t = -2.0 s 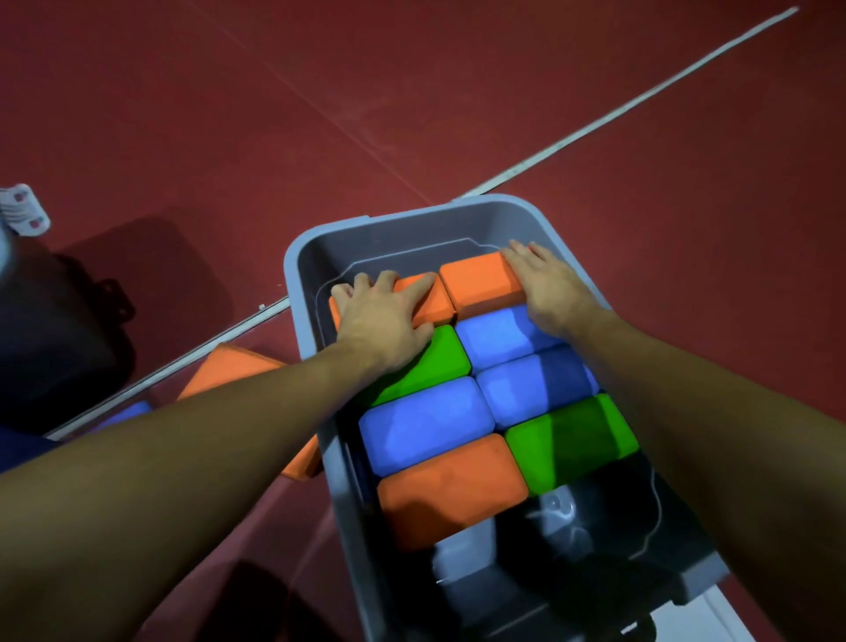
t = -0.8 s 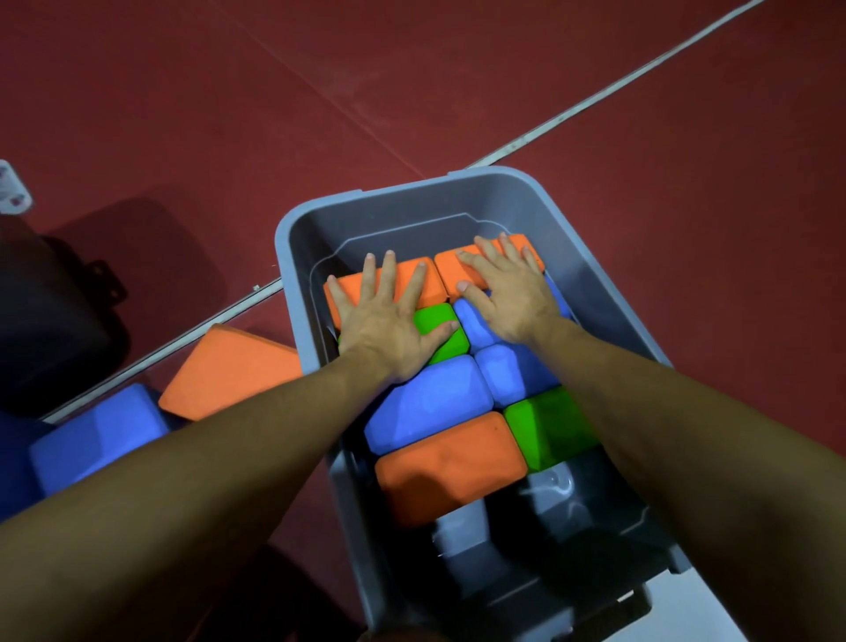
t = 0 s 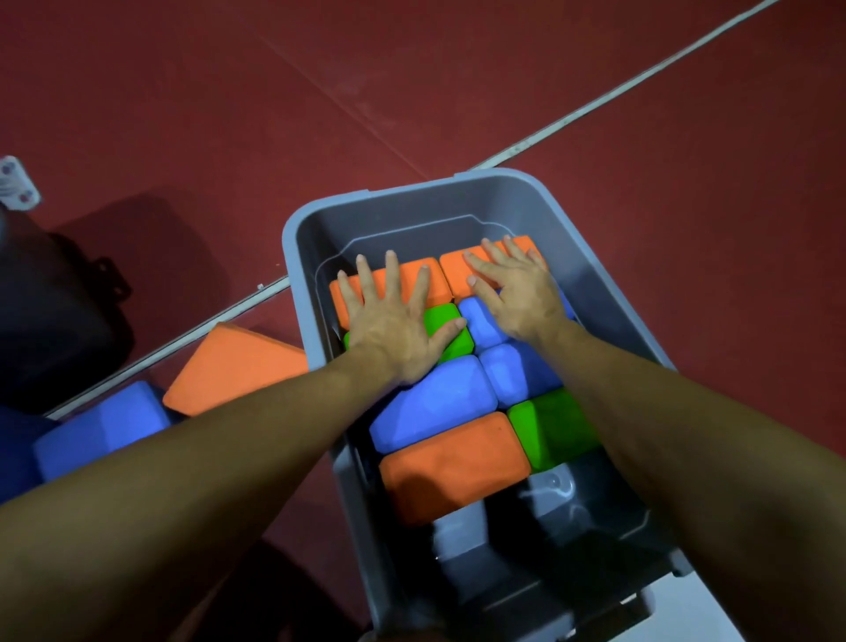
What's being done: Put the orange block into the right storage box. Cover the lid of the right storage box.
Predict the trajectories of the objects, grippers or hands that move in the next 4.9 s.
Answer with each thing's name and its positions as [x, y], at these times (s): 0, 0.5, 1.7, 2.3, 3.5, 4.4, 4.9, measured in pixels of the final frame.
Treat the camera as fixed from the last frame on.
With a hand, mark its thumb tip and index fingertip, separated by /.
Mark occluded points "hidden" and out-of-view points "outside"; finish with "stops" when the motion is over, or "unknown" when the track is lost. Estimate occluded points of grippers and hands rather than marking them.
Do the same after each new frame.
white box lid: [683, 613] [683, 613] [683, 613] [683, 613] outside outside [587, 432]
left hand: [462, 317]/[423, 258] [483, 362]/[420, 284] outside outside outside outside [440, 603]/[533, 514]
right hand: [471, 278]/[467, 256] [470, 295]/[471, 271] outside outside outside outside outside/[529, 577]

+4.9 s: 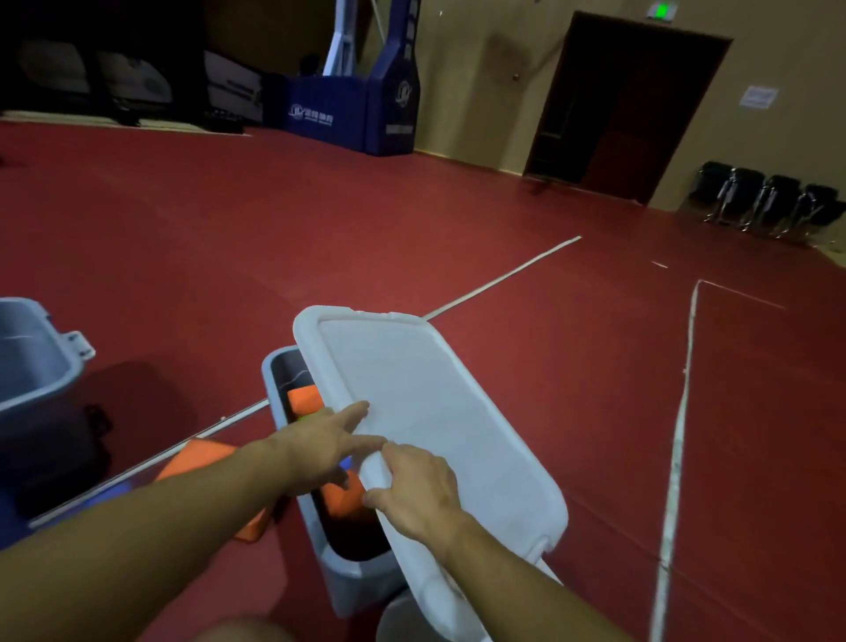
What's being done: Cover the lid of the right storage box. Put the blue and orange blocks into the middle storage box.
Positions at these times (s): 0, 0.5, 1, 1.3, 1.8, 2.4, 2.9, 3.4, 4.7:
white box lid: [430, 443] [397, 435] [387, 432] [384, 430] [385, 441] stops
left hand: [347, 475]/[384, 436] [312, 456]/[328, 439] [328, 473]/[323, 462] [338, 482]/[328, 450] [337, 482]/[329, 452] [340, 487]/[334, 453] [337, 420]/[322, 406] [332, 392]/[324, 365] [240, 405]/[238, 365]
right hand: [366, 486]/[381, 453] [320, 483]/[342, 463] [342, 492]/[359, 454] [414, 548]/[418, 491] [455, 563]/[430, 508] [455, 506]/[457, 514] [356, 409]/[362, 397] [324, 357]/[330, 334] [227, 362]/[227, 328]

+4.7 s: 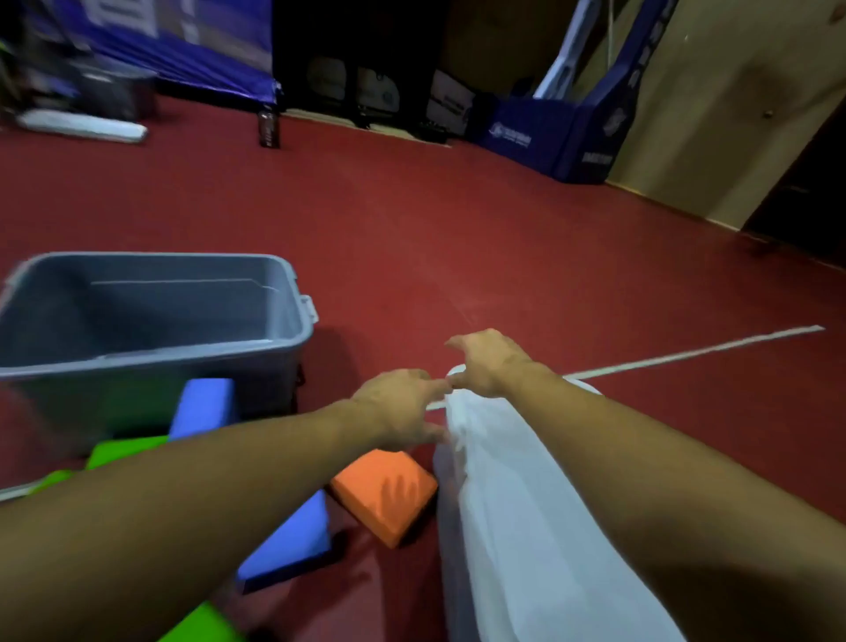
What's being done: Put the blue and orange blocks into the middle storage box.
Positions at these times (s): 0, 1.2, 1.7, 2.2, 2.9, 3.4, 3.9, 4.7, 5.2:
grey storage box: [152, 338] [142, 321] [130, 381] [127, 389] [145, 390] stops
blue foam block: [202, 408] [202, 408] [202, 408] [202, 408] [186, 575] [191, 454] [224, 342] [265, 396] [278, 411]
left hand: [452, 434]/[454, 387] [173, 365]/[157, 369] [157, 446]/[136, 446] [133, 471]/[136, 450] [128, 489]/[131, 474] [174, 406]/[170, 406] [175, 391]/[188, 320] [252, 416]/[234, 389] [259, 429]/[248, 386]
right hand: [441, 378]/[445, 341] [223, 368]/[235, 363] [212, 456]/[231, 439] [205, 488]/[160, 479] [220, 563]/[148, 535] [193, 445]/[187, 379] [217, 380]/[226, 296] [356, 482]/[381, 435] unknown

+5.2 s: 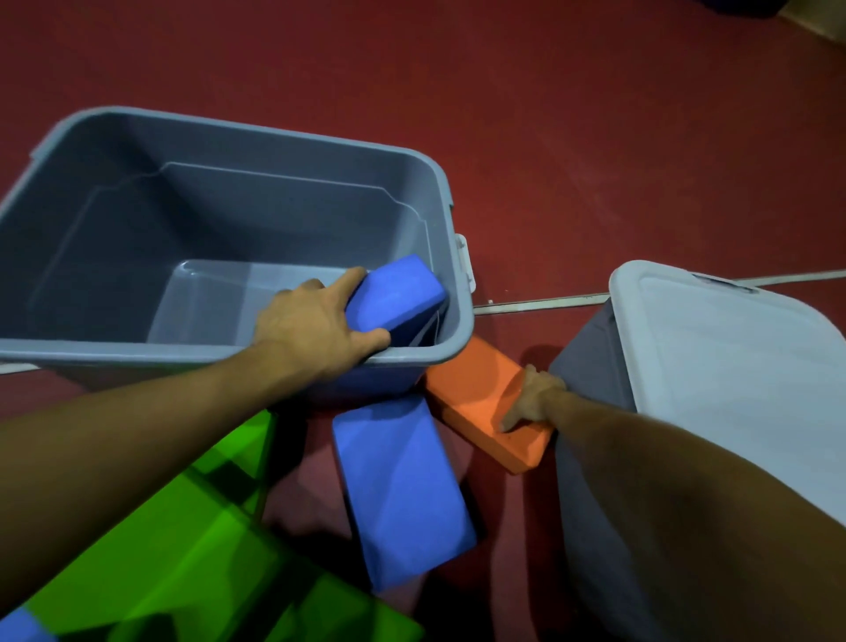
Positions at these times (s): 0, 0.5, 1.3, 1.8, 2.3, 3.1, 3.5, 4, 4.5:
grey storage box: [238, 252] [238, 252] [214, 243] [204, 250] [256, 310] [404, 364] [399, 376] stops
blue foam block: [393, 302] [387, 294] [347, 286] [372, 305] [385, 407] [366, 449] [370, 474] [370, 488] [374, 487]
orange foam block: [492, 408] [493, 401] [478, 421] [539, 330] [398, 225] [492, 464] [485, 469] [486, 473] [489, 475]
left hand: [384, 329]/[364, 267] [378, 322]/[352, 269] [338, 316]/[307, 265] [359, 343]/[330, 292] [351, 444]/[354, 352] [336, 469]/[338, 379] [341, 487]/[341, 400] [333, 511]/[334, 420] [340, 510]/[344, 416]

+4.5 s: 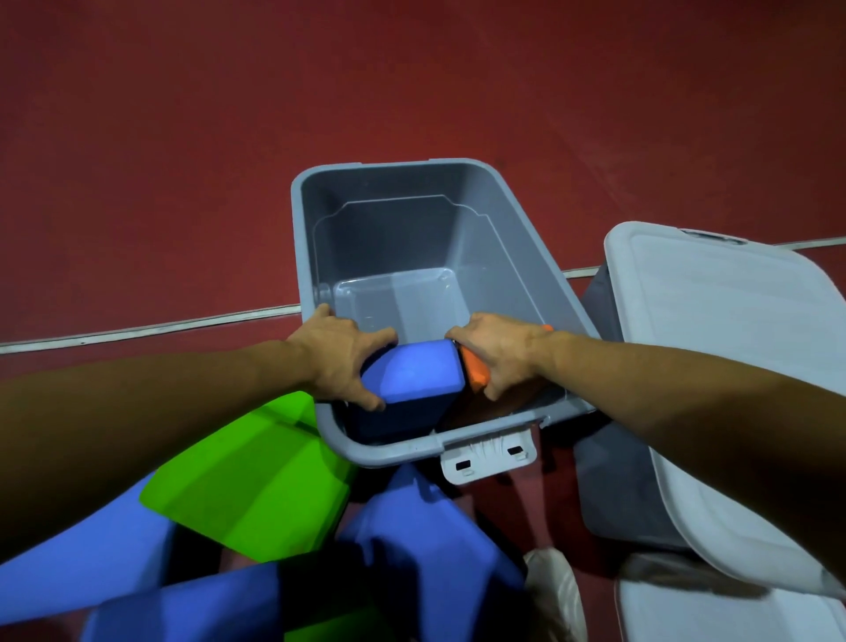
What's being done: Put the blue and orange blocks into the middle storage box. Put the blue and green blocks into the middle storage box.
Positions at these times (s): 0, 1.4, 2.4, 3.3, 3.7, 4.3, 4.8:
blue foam block: [218, 602] [218, 602] [192, 602] [102, 346] [202, 105] [393, 264] [405, 304]
green foam block: [249, 483] [249, 483] [286, 496] [139, 210] [361, 120] [487, 263] [481, 296]
left hand: [386, 404]/[385, 344] [209, 417]/[197, 392] [127, 553]/[171, 522] [75, 358]/[55, 275] [175, 168]/[108, 66] [374, 269]/[373, 205] [395, 335]/[396, 274]
right hand: [488, 400]/[457, 352] [240, 395]/[218, 359] [246, 472]/[214, 418] [179, 223]/[241, 167] [388, 141]/[468, 106] [495, 272]/[508, 210] [494, 314]/[471, 260]

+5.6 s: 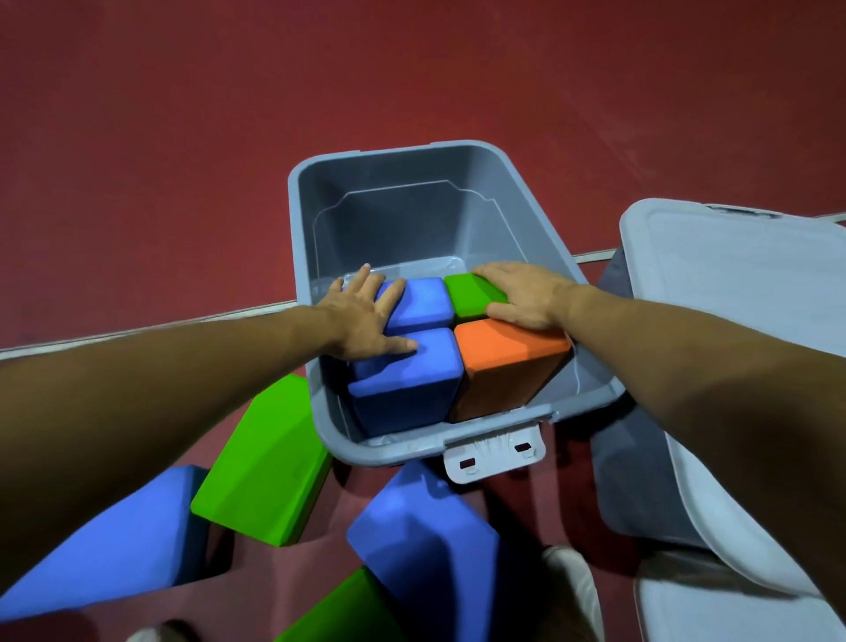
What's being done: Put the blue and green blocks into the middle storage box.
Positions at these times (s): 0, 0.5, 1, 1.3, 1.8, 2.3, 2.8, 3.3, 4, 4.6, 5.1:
blue foam block: [112, 543] [112, 543] [112, 543] [112, 543] [112, 543] [112, 543] [112, 543] [126, 557] [69, 577] [22, 324] [106, 141]
green foam block: [264, 459] [264, 459] [264, 459] [264, 459] [264, 459] [264, 459] [264, 459] [265, 459] [241, 464] [145, 263] [287, 126]
left hand: [413, 343]/[397, 275] [410, 364]/[392, 281] [414, 364]/[395, 284] [417, 368]/[399, 288] [422, 362]/[396, 288] [336, 321]/[320, 281] [163, 473]/[164, 420] [158, 517]/[190, 445] [93, 546]/[139, 479] [60, 311]/outside [131, 183]/[24, 123]
right hand: [484, 311]/[476, 268] [475, 313]/[472, 270] [484, 306]/[480, 272] [482, 313]/[479, 282] [468, 308]/[475, 283] [332, 301]/[343, 268] [238, 387]/[263, 344] [259, 441]/[276, 360] [220, 423]/[250, 362] [178, 256]/[259, 224] [328, 142]/[415, 154]

